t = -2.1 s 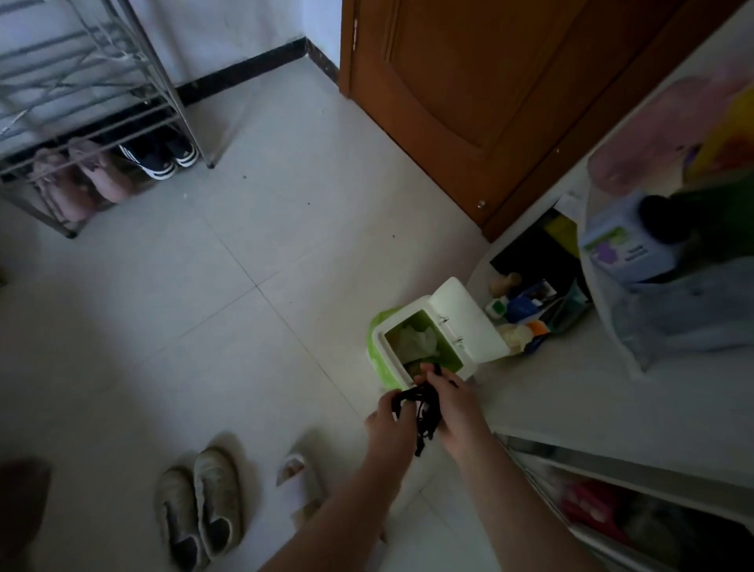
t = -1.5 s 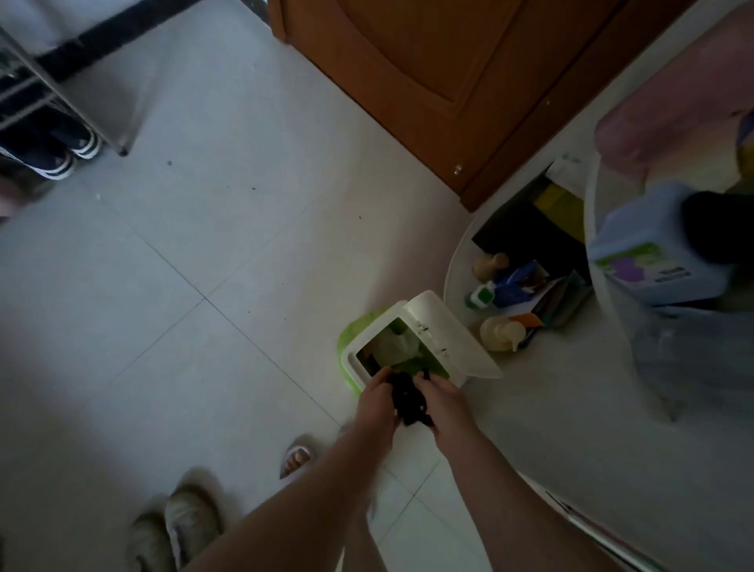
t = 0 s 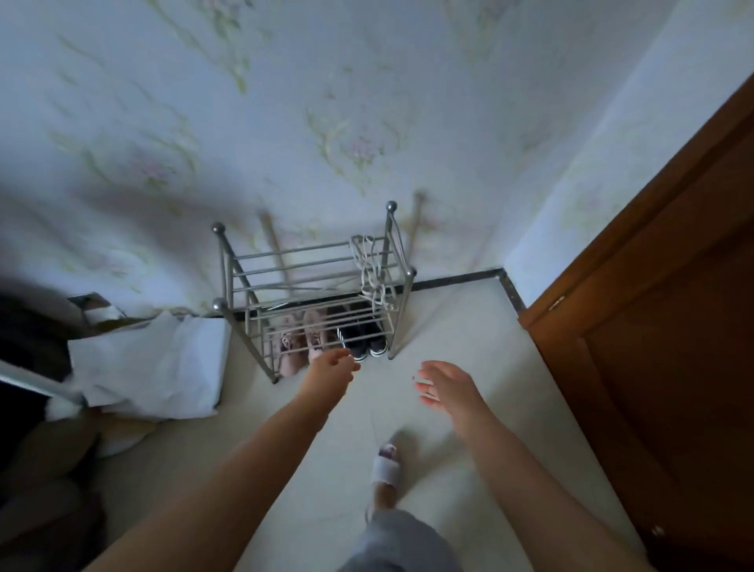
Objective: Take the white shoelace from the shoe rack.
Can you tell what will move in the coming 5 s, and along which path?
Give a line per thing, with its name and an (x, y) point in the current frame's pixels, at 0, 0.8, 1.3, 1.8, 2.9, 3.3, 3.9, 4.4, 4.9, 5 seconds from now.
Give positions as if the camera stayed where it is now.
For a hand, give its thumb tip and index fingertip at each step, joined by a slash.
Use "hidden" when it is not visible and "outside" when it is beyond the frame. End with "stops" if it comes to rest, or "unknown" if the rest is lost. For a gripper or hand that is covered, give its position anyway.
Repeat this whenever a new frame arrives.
white shoelace: (364, 264) (357, 244) (353, 239) (357, 220) (332, 435) outside outside outside outside outside
white shoelace: (375, 285) (375, 285) (371, 267) (376, 237) (377, 463) outside outside outside outside outside
left hand: (352, 360)/(358, 354) (367, 252)/(362, 259) (352, 245)/(357, 250) (342, 183)/(353, 188) (290, 377)/(317, 378) outside outside outside outside outside
right hand: (421, 368)/(417, 366) (383, 259)/(384, 261) (382, 246)/(378, 250) (392, 230)/(390, 233) (364, 390)/(346, 405) (444, 524)/(440, 536) outside outside outside outside

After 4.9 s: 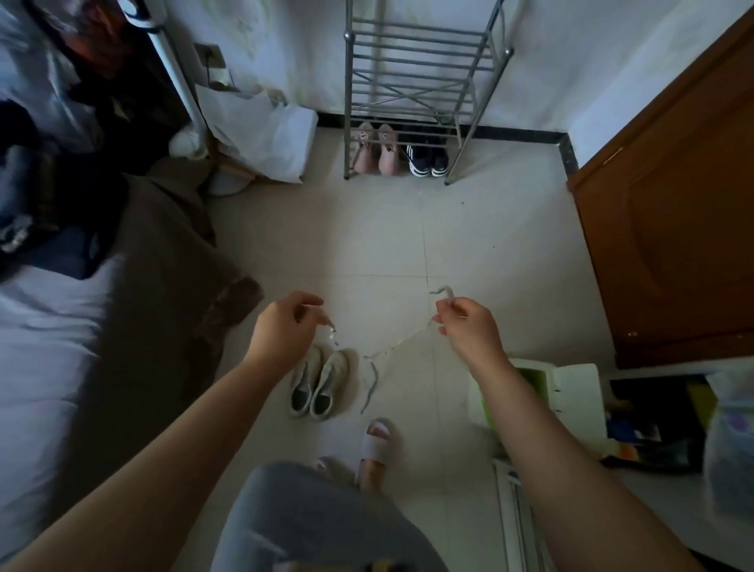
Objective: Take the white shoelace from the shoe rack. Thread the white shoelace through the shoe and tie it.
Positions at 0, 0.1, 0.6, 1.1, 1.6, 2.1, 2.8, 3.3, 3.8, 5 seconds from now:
white shoelace: (332, 335) (319, 336) (310, 301) (319, 330) (314, 360) (320, 348) (323, 345) (328, 342) stops
white shoelace: (395, 346) (385, 348) (367, 308) (351, 317) (359, 333) (367, 338) stops
left hand: (315, 307)/(324, 302) (314, 307)/(325, 296) (285, 304)/(307, 295) (313, 341)/(321, 340) (284, 339)/(282, 332) (298, 348)/(297, 338) (285, 357)/(293, 347) (308, 370)/(303, 368) (310, 360)/(306, 359) (316, 356)/(316, 353)
right hand: (440, 300)/(434, 314) (424, 302)/(423, 319) (333, 302)/(328, 307) (337, 328)/(330, 329) (346, 354)/(340, 356) (342, 342)/(343, 341) (345, 367)/(344, 372) (321, 354)/(323, 351) (325, 348)/(329, 348) (322, 352)/(323, 352)

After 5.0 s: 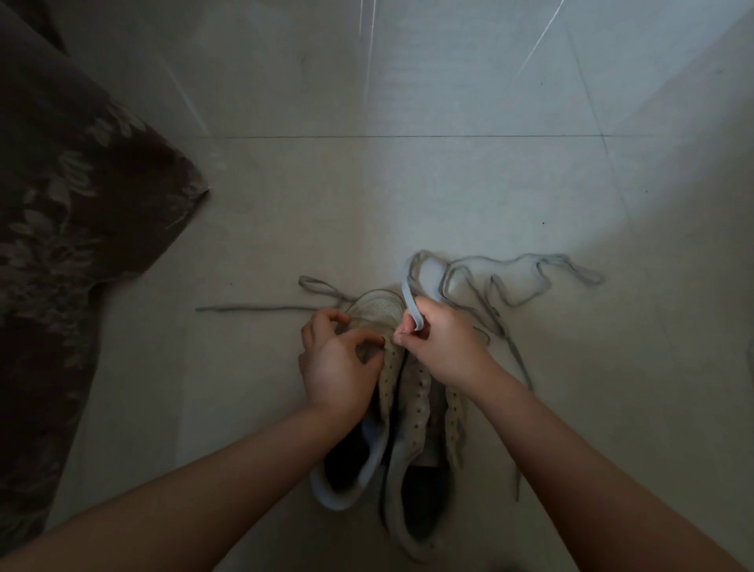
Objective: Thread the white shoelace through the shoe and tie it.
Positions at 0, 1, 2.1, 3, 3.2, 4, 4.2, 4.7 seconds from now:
white shoelace: (410, 292) (418, 297) (402, 321) (339, 301) (315, 297) (349, 292) (342, 290) (333, 296)
left hand: (382, 345)/(380, 338) (366, 334)/(369, 338) (255, 306)/(261, 302) (360, 315)/(368, 317) (342, 312)/(345, 314) (356, 320)/(361, 314) (350, 322)/(355, 316) (349, 325)/(353, 314)
right hand: (398, 334)/(406, 333) (386, 330)/(406, 305) (386, 374)/(380, 370) (358, 331)/(372, 314) (366, 329)/(378, 325) (369, 331)/(369, 334) (362, 335)/(363, 331) (358, 334)/(360, 327)

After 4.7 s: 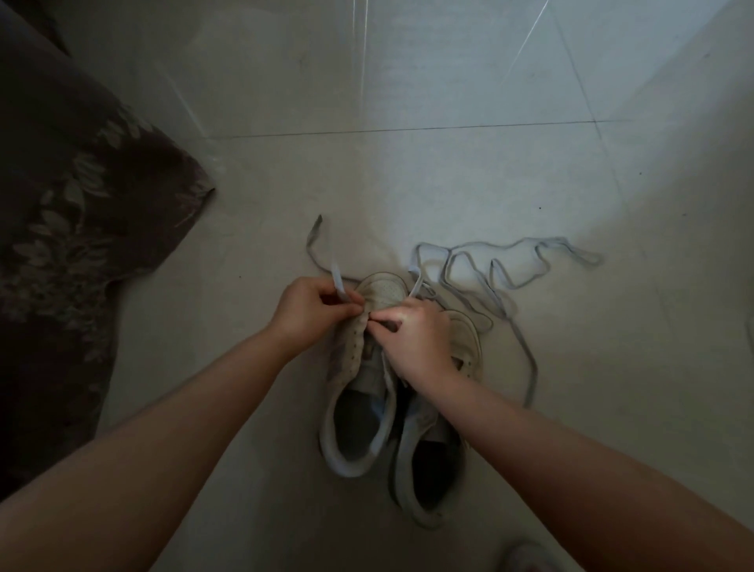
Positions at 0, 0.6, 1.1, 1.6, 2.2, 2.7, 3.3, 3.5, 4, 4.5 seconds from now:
white shoelace: (339, 283) (348, 281) (345, 290) (355, 300) (370, 305) (353, 299) (386, 324) (384, 336) (399, 293) (402, 291)
left hand: (356, 311)/(358, 300) (360, 307)/(359, 293) (367, 313)/(352, 297) (378, 318)/(358, 277) (372, 321)/(365, 304) (355, 314)/(361, 315) (360, 311)/(356, 292) (357, 309)/(358, 286) (406, 345)/(405, 334) (412, 341)/(412, 323)
right hand: (364, 319)/(366, 312) (366, 307)/(365, 309) (368, 315)/(369, 313) (376, 324)/(380, 312) (384, 320)/(388, 313) (364, 323)/(375, 317) (388, 343)/(397, 350) (392, 374)/(402, 377) (419, 344)/(426, 345) (419, 335)/(418, 334)

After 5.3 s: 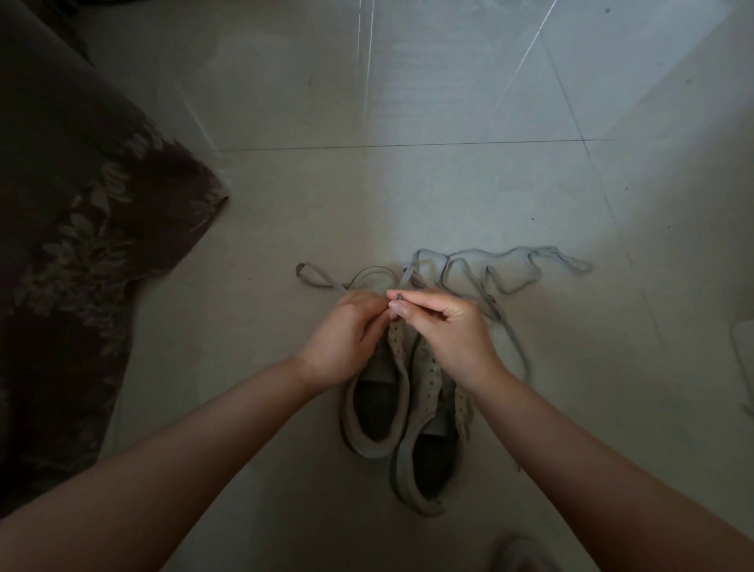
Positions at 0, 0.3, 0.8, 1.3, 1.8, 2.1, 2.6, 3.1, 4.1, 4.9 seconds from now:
white shoelace: (399, 292) (403, 287) (382, 324) (408, 332) (400, 310) (400, 326) (403, 308) (404, 302) (402, 307) (407, 339)
off-white sneaker: (375, 362) (375, 360) (371, 363) (373, 363) (374, 370) (366, 375) (368, 377) (375, 382) (382, 391) (380, 389)
left hand: (396, 307)/(393, 323) (396, 344)/(386, 299) (384, 331)/(373, 302) (384, 336)/(384, 329) (389, 329)/(380, 301) (387, 341)/(372, 309) (360, 285)/(357, 294) (404, 382)/(385, 290) (410, 379)/(384, 290) (407, 361)/(378, 288)
right hand: (398, 305)/(393, 291) (397, 301)/(387, 293) (388, 321)/(376, 322) (387, 320)/(398, 350) (398, 286)/(368, 304) (396, 298)/(411, 327) (367, 341)/(397, 357) (379, 325)/(385, 335) (369, 333)/(385, 353) (400, 301)/(408, 314)

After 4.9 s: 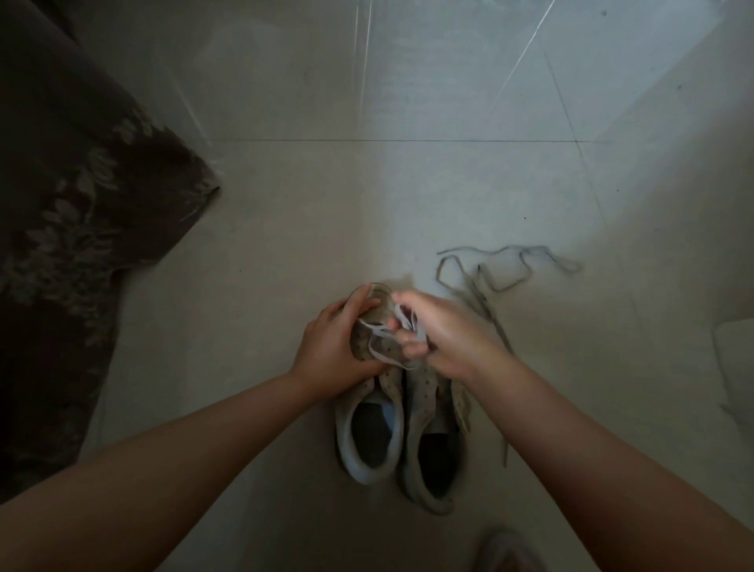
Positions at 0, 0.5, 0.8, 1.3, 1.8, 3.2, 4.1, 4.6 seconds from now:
white shoelace: (398, 334) (382, 339) (385, 346) (366, 357) (387, 400) (384, 418) (393, 413) (390, 422)
off-white sneaker: (370, 383) (370, 383) (369, 383) (365, 389) (358, 392) (354, 394) (357, 392) (349, 405)
left hand: (397, 356)/(370, 282) (395, 357)/(369, 282) (394, 356)/(365, 284) (377, 361)/(362, 291) (358, 330)/(363, 321) (351, 326)/(355, 330) (345, 331)/(346, 329) (350, 332)/(349, 334)
right hand: (392, 296)/(400, 309) (375, 350)/(405, 362) (391, 359)/(420, 374) (355, 372)/(386, 393) (389, 347)/(397, 377) (356, 342)/(354, 348) (352, 342)/(353, 343) (360, 357)/(362, 356)

